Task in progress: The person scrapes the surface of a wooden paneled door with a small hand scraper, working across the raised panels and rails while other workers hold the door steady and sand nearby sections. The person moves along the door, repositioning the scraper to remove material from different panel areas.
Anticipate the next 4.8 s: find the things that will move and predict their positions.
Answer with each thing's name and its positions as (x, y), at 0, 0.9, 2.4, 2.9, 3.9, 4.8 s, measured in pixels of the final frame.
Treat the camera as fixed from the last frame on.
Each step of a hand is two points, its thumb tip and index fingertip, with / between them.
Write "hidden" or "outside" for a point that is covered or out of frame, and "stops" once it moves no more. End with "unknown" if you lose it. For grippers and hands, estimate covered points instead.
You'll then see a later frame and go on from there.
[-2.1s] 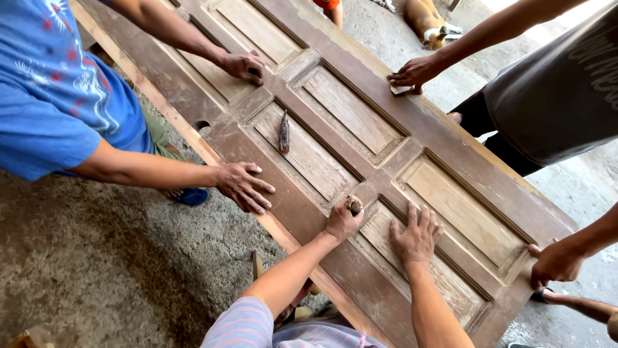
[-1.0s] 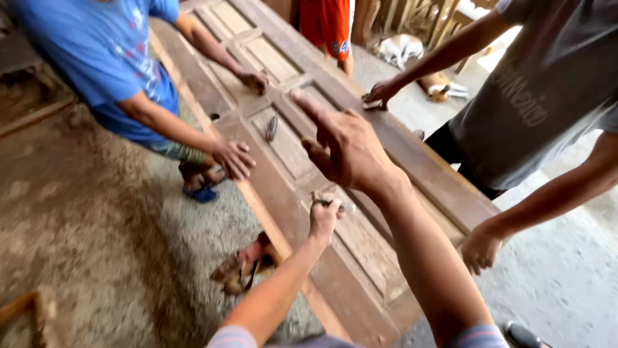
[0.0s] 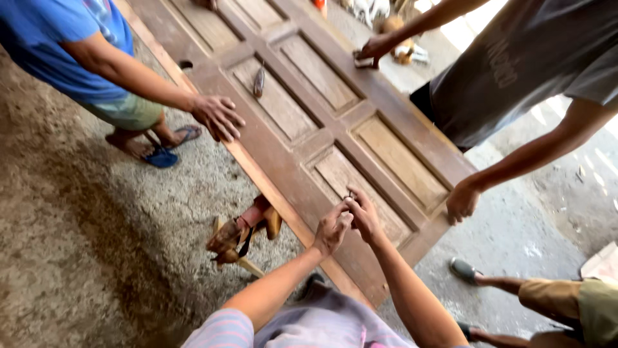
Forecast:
small hand scraper with metal blade: (348, 207) (370, 186) (345, 158) (341, 157) (348, 163) (344, 162)
left hand: (349, 214)/(349, 205) (332, 182)/(320, 170) stops
right hand: (348, 197)/(346, 190) (372, 190)/(366, 180) (354, 170)/(345, 161) (349, 166)/(339, 158) (358, 173)/(348, 164) (350, 171)/(341, 159)

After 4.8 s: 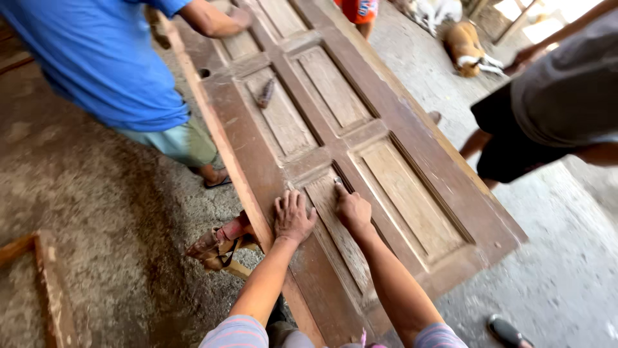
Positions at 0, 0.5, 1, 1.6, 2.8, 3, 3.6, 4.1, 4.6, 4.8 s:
small hand scraper with metal blade: (340, 187) (352, 213) (353, 211) (353, 208) hidden hidden hidden (352, 208) stops
left hand: (314, 211)/(304, 198) (336, 209)/(344, 196) unknown
right hand: (345, 198)/(338, 183) (351, 227)/(355, 209) (348, 232)/(352, 221) (350, 224)/(361, 209) (348, 229)/(353, 224) (348, 227)/(354, 221) (348, 228)/(357, 221) (349, 224)/(362, 208) stops

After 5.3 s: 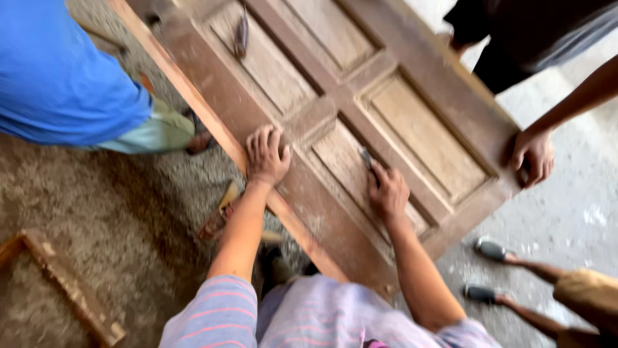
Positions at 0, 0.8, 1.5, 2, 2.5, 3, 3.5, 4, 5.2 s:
small hand scraper with metal blade: (368, 160) (346, 135) (328, 134) (318, 137) (318, 135) stops
right hand: (370, 174)/(373, 163) (356, 145)/(352, 138) (337, 144)/(333, 138) (333, 147)/(327, 145) (333, 142)/(323, 137) (333, 139)/(321, 137) (331, 139)/(323, 138) (334, 139)/(319, 133) (332, 139)/(319, 135)

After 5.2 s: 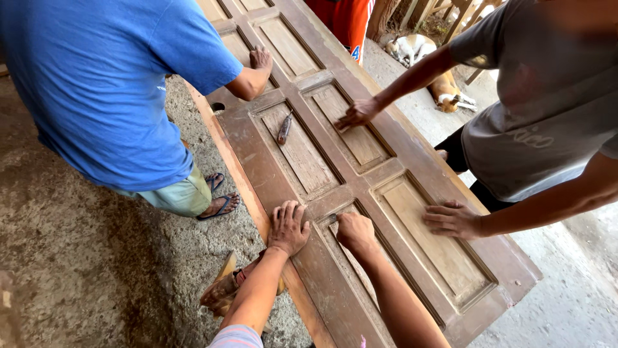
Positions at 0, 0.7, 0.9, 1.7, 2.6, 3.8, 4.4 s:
small hand scraper with metal blade: (333, 218) (334, 218) (333, 219) (330, 225) (321, 228) (326, 237) (331, 230)
right hand: (349, 225)/(336, 220) (348, 227)/(338, 223) (344, 224)/(338, 220) (339, 230)/(334, 223) (331, 243)/(326, 234) (333, 252)/(327, 242) (337, 235)/(331, 233)

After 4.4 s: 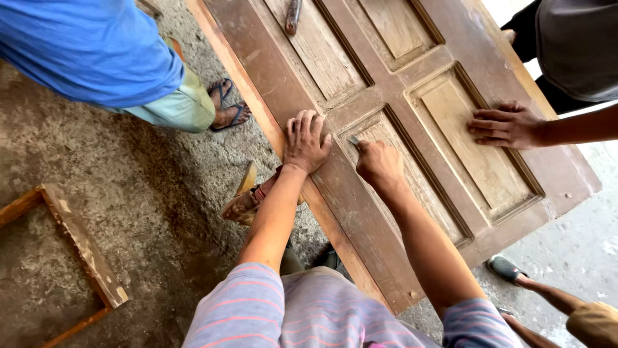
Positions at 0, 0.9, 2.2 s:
small hand scraper with metal blade: (355, 143) (351, 138) (356, 129)
right hand: (363, 148)/(356, 146) (363, 145)/(356, 141) (374, 144)/(364, 137)

